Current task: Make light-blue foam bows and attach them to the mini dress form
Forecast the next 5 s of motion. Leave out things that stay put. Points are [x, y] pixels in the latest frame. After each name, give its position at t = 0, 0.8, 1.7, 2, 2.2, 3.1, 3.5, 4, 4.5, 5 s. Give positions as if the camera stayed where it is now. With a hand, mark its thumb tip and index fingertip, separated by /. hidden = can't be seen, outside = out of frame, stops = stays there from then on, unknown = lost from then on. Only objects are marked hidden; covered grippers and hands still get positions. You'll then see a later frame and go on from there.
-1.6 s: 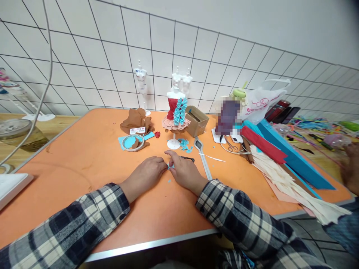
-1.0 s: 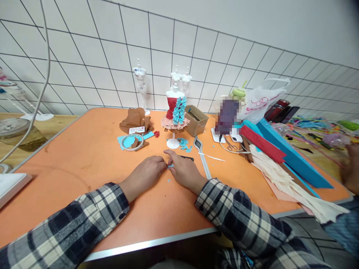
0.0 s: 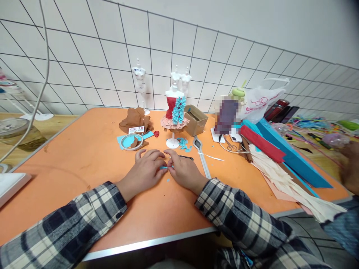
light-blue foam bow piece: [165, 168] [165, 155] [170, 158] [171, 157] [170, 157] [170, 167] [170, 178] [170, 181] [168, 168] [167, 166]
left hand: [166, 169]/[168, 167] [162, 158]/[161, 160] [165, 161]/[167, 162] [165, 161]/[168, 162] [165, 159]/[166, 162] [161, 164]/[167, 165] [159, 174]/[169, 176] [165, 178]/[169, 181] [164, 170]/[165, 172] [165, 167]/[166, 170]
right hand: [170, 166]/[165, 153] [164, 166]/[166, 161] [165, 161]/[167, 157] [167, 160]/[168, 157] [166, 160]/[170, 155] [168, 168]/[167, 167] [166, 175]/[167, 174] [168, 174]/[169, 176] [170, 170]/[166, 155] [166, 168]/[167, 167]

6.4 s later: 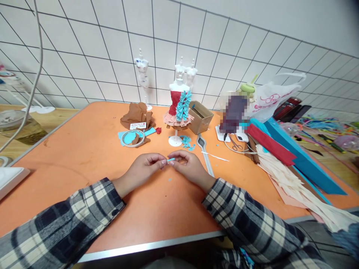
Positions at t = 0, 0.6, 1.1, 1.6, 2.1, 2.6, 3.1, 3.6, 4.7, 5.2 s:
light-blue foam bow piece: [171, 160] [172, 162] [171, 163] [170, 166] [169, 163] [169, 156] [155, 145] [144, 140] [149, 148] [150, 148]
left hand: [168, 162]/[168, 166] [168, 162]/[167, 163] [167, 166]/[168, 167] [169, 166]/[169, 170] [167, 164]/[168, 161] [161, 158]/[164, 160] [154, 148]/[154, 155] [141, 144]/[149, 152] [162, 156]/[151, 154] [161, 156]/[153, 156]
right hand: [169, 162]/[168, 157] [171, 163]/[168, 162] [172, 164]/[169, 164] [172, 166]/[171, 167] [174, 163]/[172, 163] [181, 155]/[177, 152] [183, 144]/[181, 143] [172, 174]/[167, 172] [173, 153]/[171, 153] [170, 159]/[166, 157]

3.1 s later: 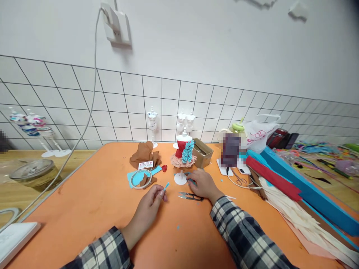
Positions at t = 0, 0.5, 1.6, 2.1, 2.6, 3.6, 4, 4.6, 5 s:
light-blue foam bow piece: [166, 187] [157, 183] [161, 190] [162, 190] [155, 183] [165, 188] [164, 188] [163, 188] [160, 185]
left hand: [165, 190]/[165, 197] [154, 187]/[161, 195] [173, 199]/[162, 197] [172, 199]/[164, 199] [159, 196]/[156, 191] [177, 204]/[164, 199] [174, 201]/[165, 194] [173, 202]/[166, 192] [171, 199]/[165, 188]
right hand: [191, 182]/[189, 181] [183, 219]/[178, 217] [182, 193]/[180, 193] [180, 200]/[176, 198] [184, 194]/[180, 191] [175, 201]/[174, 200] [181, 196]/[180, 197] [185, 201]/[178, 189] [179, 201]/[176, 196]

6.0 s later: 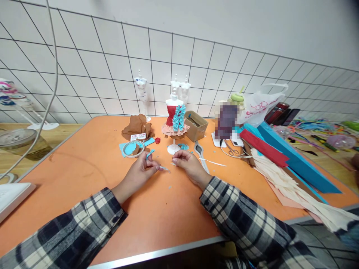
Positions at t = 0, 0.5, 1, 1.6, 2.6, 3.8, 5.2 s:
light-blue foam bow piece: [150, 153] [147, 152] [142, 150] [148, 155] [166, 163] [170, 166] [168, 165]
short translucent tape strip: [164, 170] [164, 165] [161, 162] [164, 164] [169, 179] stops
left hand: [161, 165]/[152, 161] [158, 164]/[149, 160] [153, 159]/[145, 157] [159, 163]/[151, 161] [162, 165]/[163, 169] [163, 170]/[165, 172] [161, 169]/[163, 169]
right hand: [172, 160]/[173, 158] [168, 168]/[165, 164] [171, 165]/[169, 161] [167, 163]/[164, 162] [162, 170]/[164, 173] [163, 170]/[168, 175] [163, 171]/[168, 172]

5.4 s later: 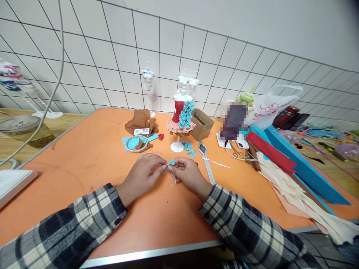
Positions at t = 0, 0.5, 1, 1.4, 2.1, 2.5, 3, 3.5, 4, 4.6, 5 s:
black thread snips: [195, 164] [195, 164] [195, 164] [195, 164] [195, 164] [195, 164] [184, 161] [190, 151] [179, 163] [180, 168] [180, 168]
short translucent tape strip: [174, 178] [174, 173] [170, 171] [167, 169] [170, 164] [164, 166] [161, 163] [167, 167] [170, 166] [172, 174] [171, 172]
right hand: [167, 167]/[171, 169] [168, 166]/[172, 165] [168, 166]/[172, 167] [169, 166]/[171, 166] [171, 163]/[172, 164] [168, 171]/[164, 169] [184, 163]/[187, 159] [185, 157]/[185, 152] [182, 162]/[184, 168] [182, 159]/[184, 174] [182, 159]/[186, 174]

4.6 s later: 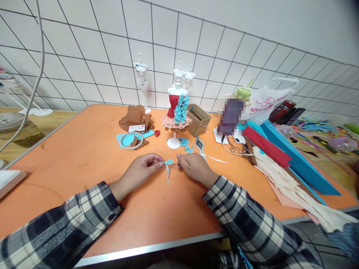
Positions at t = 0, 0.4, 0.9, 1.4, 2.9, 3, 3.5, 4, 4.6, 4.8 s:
light-blue foam bow piece: [169, 161] [169, 162] [170, 164] [170, 164] [169, 163] [168, 164] [165, 165] [161, 159] [168, 167] [164, 168]
black thread snips: [176, 164] [176, 165] [176, 165] [176, 166] [183, 151] [181, 153] [177, 162] [175, 160] [178, 160] [178, 160]
left hand: [166, 163]/[164, 164] [166, 164]/[165, 166] [167, 165]/[166, 166] [166, 166]/[166, 167] [164, 163]/[164, 165] [165, 163]/[164, 165] [166, 166]/[166, 165] [165, 160]/[168, 160] [169, 169]/[170, 171] [170, 171]/[171, 164]
right hand: [178, 155]/[181, 170] [179, 156]/[183, 170] [177, 157]/[181, 171] [177, 158]/[182, 171] [180, 158]/[184, 154] [181, 157]/[182, 152] [169, 166]/[169, 166] [166, 164]/[166, 167] [168, 168]/[167, 165] [169, 166]/[169, 165]

